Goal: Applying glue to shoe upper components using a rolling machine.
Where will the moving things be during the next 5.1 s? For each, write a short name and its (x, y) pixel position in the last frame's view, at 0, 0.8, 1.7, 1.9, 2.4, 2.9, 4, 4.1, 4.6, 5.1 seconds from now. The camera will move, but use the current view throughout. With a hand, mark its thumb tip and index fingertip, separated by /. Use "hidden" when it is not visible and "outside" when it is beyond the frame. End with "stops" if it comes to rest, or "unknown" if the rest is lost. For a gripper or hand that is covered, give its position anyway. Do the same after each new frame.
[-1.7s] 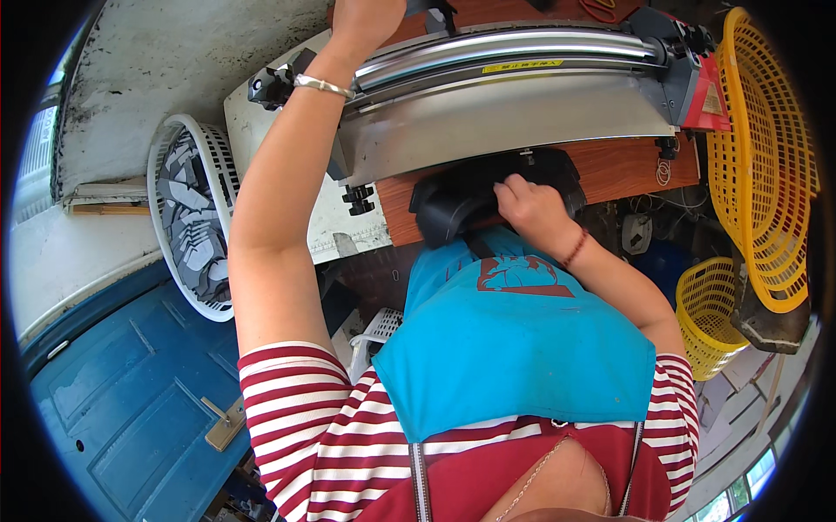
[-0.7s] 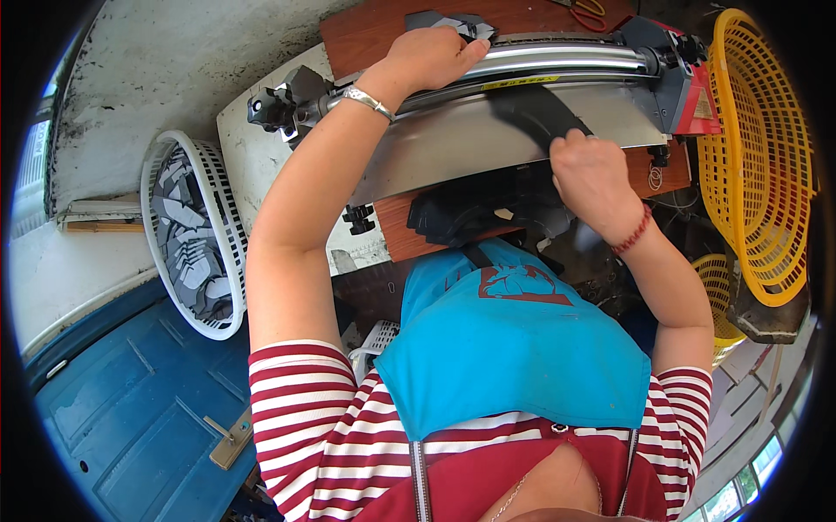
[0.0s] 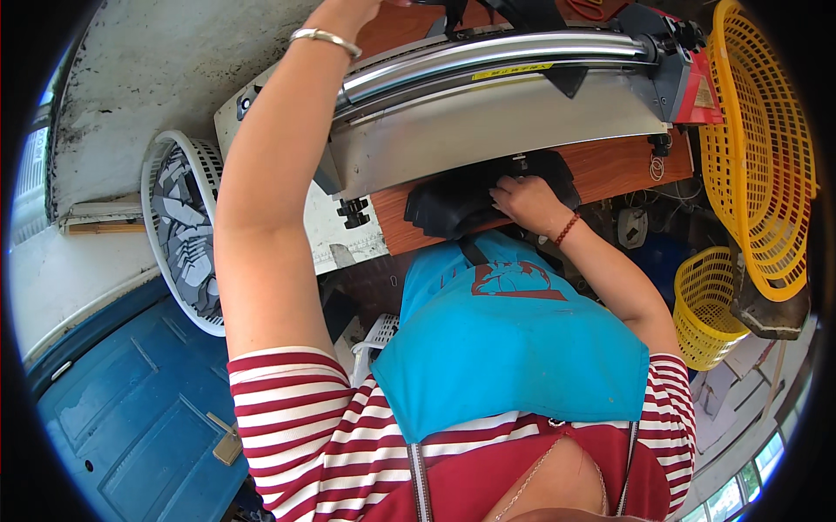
bunch of black and grey shoe uppers: (451, 13) (446, 7) (451, 17) (464, 18) (436, 23) (421, 22) outside outside (93, 165) (179, 243)
black shoe upper piece: (473, 196) (562, 102) hidden hidden hidden hidden hidden hidden hidden hidden
black shoe upper piece: hidden (475, 195) (516, 98) (574, 101) (527, 17) hidden hidden hidden hidden hidden
black shoe upper piece: hidden hidden hidden hidden (491, 210) (586, 215) outside outside hidden hidden
left hand: outside (434, 29)/(434, 33) (443, 37)/(447, 37) (448, 33)/(442, 28) outside outside outside outside (62, 226)/(55, 227) (214, 234)/(210, 217)
right hand: (501, 208)/(496, 196) (509, 196)/(504, 185) (551, 143)/(544, 124) (500, 210)/(493, 191) (520, 233)/(523, 224) (616, 247)/(617, 229) (505, 237)/(487, 205) (507, 233)/(489, 202) (507, 217)/(491, 193) (507, 213)/(499, 207)

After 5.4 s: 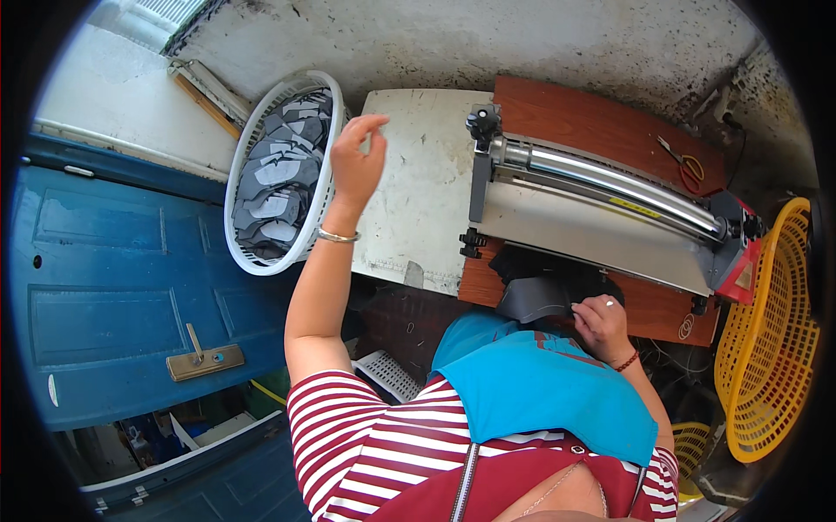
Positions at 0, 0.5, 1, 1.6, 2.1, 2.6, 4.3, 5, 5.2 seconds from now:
black shoe upper piece: (538, 298) (617, 218) (661, 178) hidden hidden hidden hidden hidden hidden
black shoe upper piece: hidden hidden (554, 286) (622, 223) (665, 176) hidden hidden hidden hidden
black shoe upper piece: hidden hidden hidden hidden (551, 281) (615, 226) hidden hidden hidden
black shoe upper piece: hidden hidden hidden hidden hidden hidden (548, 273) (652, 240) (667, 236)
bunch of black and grey shoe uppers: hidden hidden hidden hidden (614, 144) (603, 127) (616, 145) (564, 116) (601, 143)
left hand: (375, 136)/(383, 123) (609, 166)/(590, 162) (626, 113)/(629, 107) (588, 155)/(591, 156) (617, 106)/(620, 101) (596, 150)/(586, 145) (616, 102)/(612, 98) (596, 153)/(590, 152) (610, 132)/(601, 123)
right hand: (579, 316)/(577, 308) (619, 257)/(621, 241) (562, 309)/(559, 298) (629, 263)/(629, 246) (566, 302)/(563, 283) (639, 272)/(643, 251) (556, 292)/(554, 279) (605, 285)/(609, 271) (562, 285)/(562, 272)

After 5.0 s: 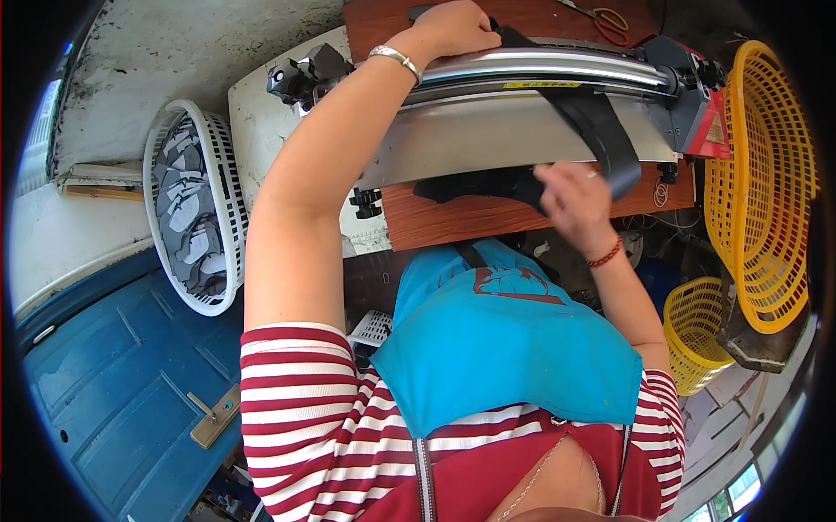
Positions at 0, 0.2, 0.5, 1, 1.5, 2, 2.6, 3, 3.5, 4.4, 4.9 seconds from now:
black shoe upper piece: (588, 115) (604, 106) (582, 16) hidden hidden hidden hidden hidden hidden hidden hidden
black shoe upper piece: (486, 183) (483, 185) (478, 196) (557, 110) (570, 26) hidden hidden hidden hidden hidden hidden
bunch of black and grey shoe uppers: (425, 14) (479, 25) (498, 8) (442, 10) outside (171, 113) (169, 274) (194, 270) (171, 278) (202, 260) (202, 260)
left hand: (480, 39)/(474, 40) (485, 9)/(472, 4) outside (486, 44)/(476, 46) outside (106, 168)/(101, 168) (186, 258)/(183, 253) (233, 254)/(227, 247) (128, 290)/(130, 285) (282, 290)/(270, 279) (416, 308)/(410, 298)
right hand: (544, 186)/(541, 171) (502, 194)/(496, 180) (516, 213)/(506, 199) (571, 153)/(564, 137) (571, 226)/(563, 217) (535, 270)/(525, 267) (470, 278)/(461, 273) (481, 286)/(474, 280) (489, 290)/(482, 285) (427, 148)/(405, 138) (327, 63)/(304, 38)

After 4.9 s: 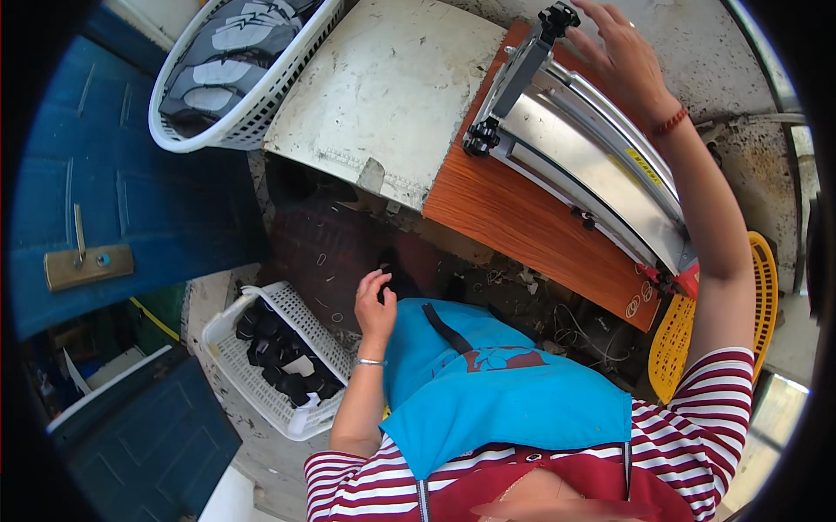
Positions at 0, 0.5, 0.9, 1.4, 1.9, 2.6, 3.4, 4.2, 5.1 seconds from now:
black roller adjustment knob: (559, 18) (558, 4) (578, 2) outside outside outside outside outside outside
left hand: (385, 291)/(386, 277) (430, 348)/(430, 337) (424, 368)/(422, 358) (446, 364)/(443, 354) (462, 348)/(458, 341) (472, 362)/(461, 355) (467, 363)/(460, 357) (463, 365)/(456, 359) (451, 369)/(438, 357)
right hand: (575, 38)/(575, 14) (572, 26)/(571, 10) (584, 1)/outside outside outside outside outside outside (751, 172)/(739, 142)

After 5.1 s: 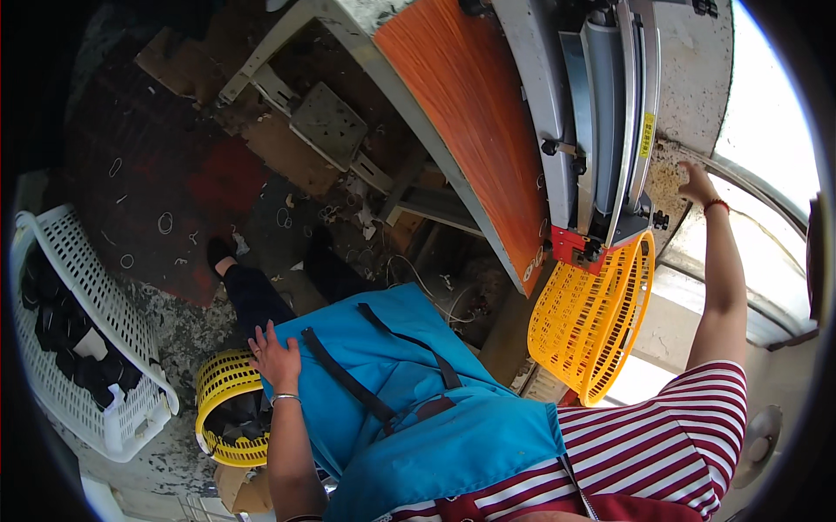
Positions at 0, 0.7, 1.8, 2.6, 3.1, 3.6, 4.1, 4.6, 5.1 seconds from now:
left hand: (287, 342)/(267, 325) (298, 339)/(282, 325) stops
right hand: (683, 188)/(679, 163) (654, 236)/(658, 227) (654, 230)/(658, 220) (656, 234)/(657, 224) (656, 230)/(658, 223) (656, 228)/(659, 221) stops

